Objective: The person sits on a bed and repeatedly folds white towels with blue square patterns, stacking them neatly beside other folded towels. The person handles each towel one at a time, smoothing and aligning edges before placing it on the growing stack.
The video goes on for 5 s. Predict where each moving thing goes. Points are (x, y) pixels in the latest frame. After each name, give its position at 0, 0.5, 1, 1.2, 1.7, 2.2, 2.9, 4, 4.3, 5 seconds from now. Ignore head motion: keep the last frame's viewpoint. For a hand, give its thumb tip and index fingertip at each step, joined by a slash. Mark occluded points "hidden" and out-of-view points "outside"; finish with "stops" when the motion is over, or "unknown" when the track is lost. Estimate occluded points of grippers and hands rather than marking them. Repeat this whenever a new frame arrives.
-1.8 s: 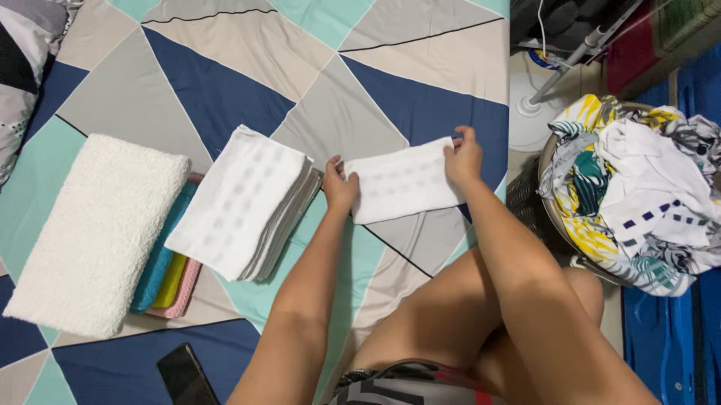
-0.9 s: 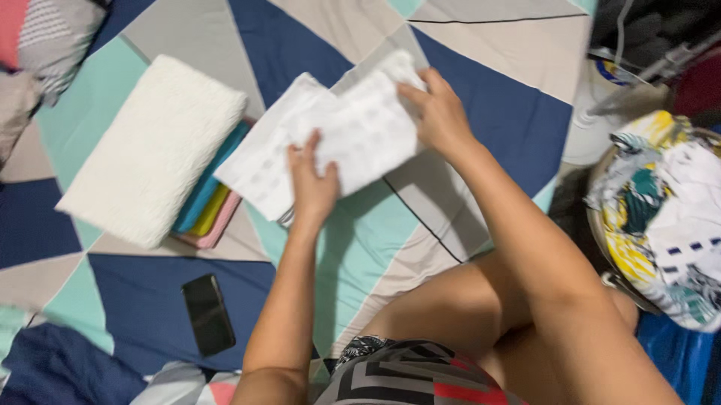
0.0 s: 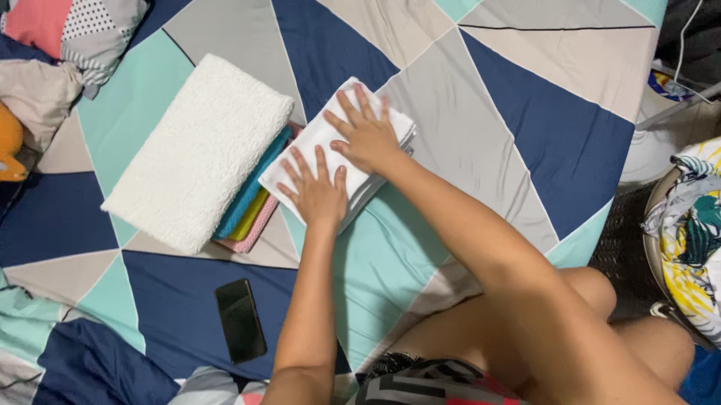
white towel with blue squares: (336, 149) (335, 156) (335, 192) stops
white towel with blue squares: outside outside outside outside outside (707, 258) (546, 203) (502, 212) (520, 161) (512, 175)
left hand: (341, 170)/(317, 147) (333, 177)/(309, 154) (524, 238)/(534, 200) (563, 266)/(582, 231) (566, 266)/(591, 235) (590, 257)/(589, 202) (455, 198)/(464, 178) (448, 186)/(443, 189) (455, 93)/(455, 92) (429, 206)/(431, 194)
right hand: (336, 147)/(330, 114) (340, 142)/(336, 109) (621, 224)/(658, 202) (653, 258)/(680, 254) (663, 245)/(687, 252) (650, 227)/(675, 207) (599, 192)/(606, 189) (549, 226)/(546, 210) (593, 128)/(596, 115) (529, 227)/(532, 216)

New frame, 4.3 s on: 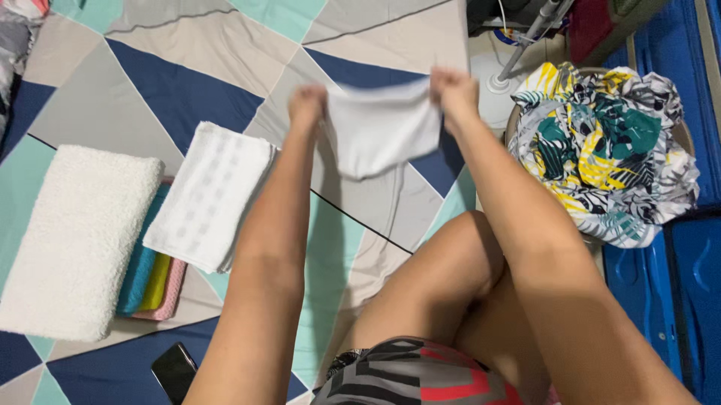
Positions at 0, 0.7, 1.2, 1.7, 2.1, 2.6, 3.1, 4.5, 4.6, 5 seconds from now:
white towel with blue squares: (381, 127) (381, 141) (386, 158) (391, 163) (389, 148) (312, 147) (192, 190) (229, 183) (230, 177) (193, 62)
stack of folded white towels: (214, 200) (214, 200) (214, 200) (214, 200) (214, 200) (214, 200) (214, 200) (244, 192) (246, 186) (214, 78)
left hand: (321, 91)/(321, 91) (338, 195)/(336, 184) (332, 209)/(334, 198) (336, 169)/(338, 165) (353, 161)/(328, 156) (306, 175)/(290, 151) (216, 231)/(177, 221) (195, 237)/(225, 232) (197, 232)/(227, 230) (164, 115)/(197, 122)
right hand: (433, 83)/(431, 72) (428, 183)/(427, 174) (457, 191)/(447, 179) (441, 149)/(450, 139) (429, 145)/(447, 115) (374, 112)/(350, 104) (243, 154)/(224, 139) (294, 154)/(291, 163) (302, 152)/(298, 160) (292, 62)/(283, 74)

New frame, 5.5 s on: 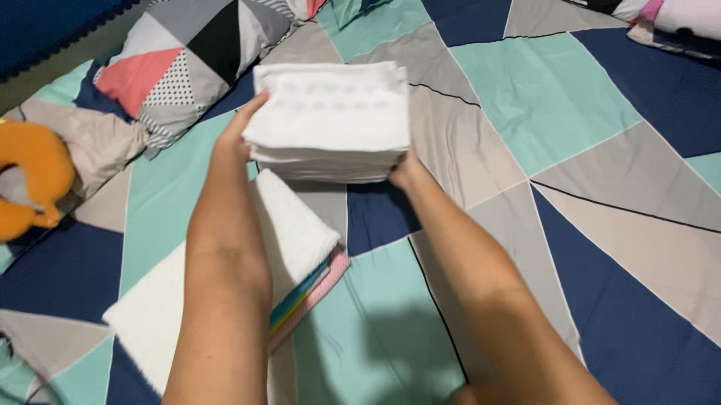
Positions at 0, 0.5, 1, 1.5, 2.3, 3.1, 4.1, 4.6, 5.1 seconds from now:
white towel with blue squares: (329, 107) (331, 132) (297, 141) stops
stack of folded white towels: (329, 124) (332, 145) (304, 158) stops
left hand: (267, 97)/(274, 108) (281, 129)/(274, 151) (457, 209)/(448, 174) outside outside (475, 394)/(477, 369) (427, 366)/(414, 342) (423, 381)/(423, 333) (425, 169)/(447, 141)
right hand: (397, 123)/(371, 129) (393, 139)/(376, 154) (531, 215)/(508, 226) outside outside outside (678, 403)/(670, 388) (602, 288)/(604, 253) outside

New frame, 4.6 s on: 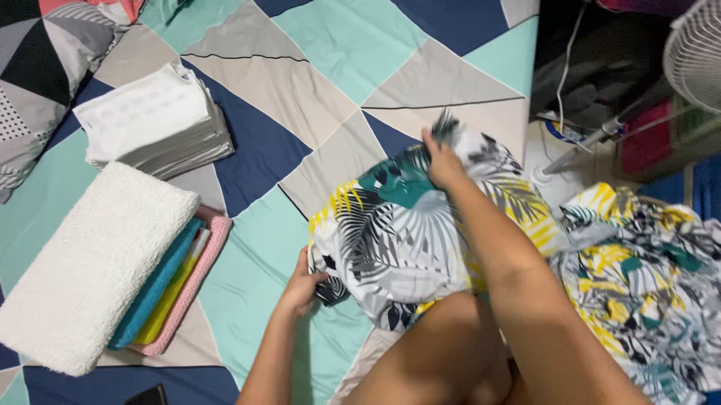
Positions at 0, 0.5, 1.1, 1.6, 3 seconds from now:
leaf-print pillowcase: (422, 225) (406, 110) (402, 222) (402, 226) (375, 238)
left hand: (329, 276)/(321, 244) (240, 94)/(241, 64) (270, 311)/(281, 298) (288, 332)/(293, 311) (451, 311)/(443, 306)
right hand: (433, 161)/(426, 135) (529, 57)/(539, 48) (531, 285)/(525, 274) (550, 250)/(554, 239) (455, 158)/(453, 156)

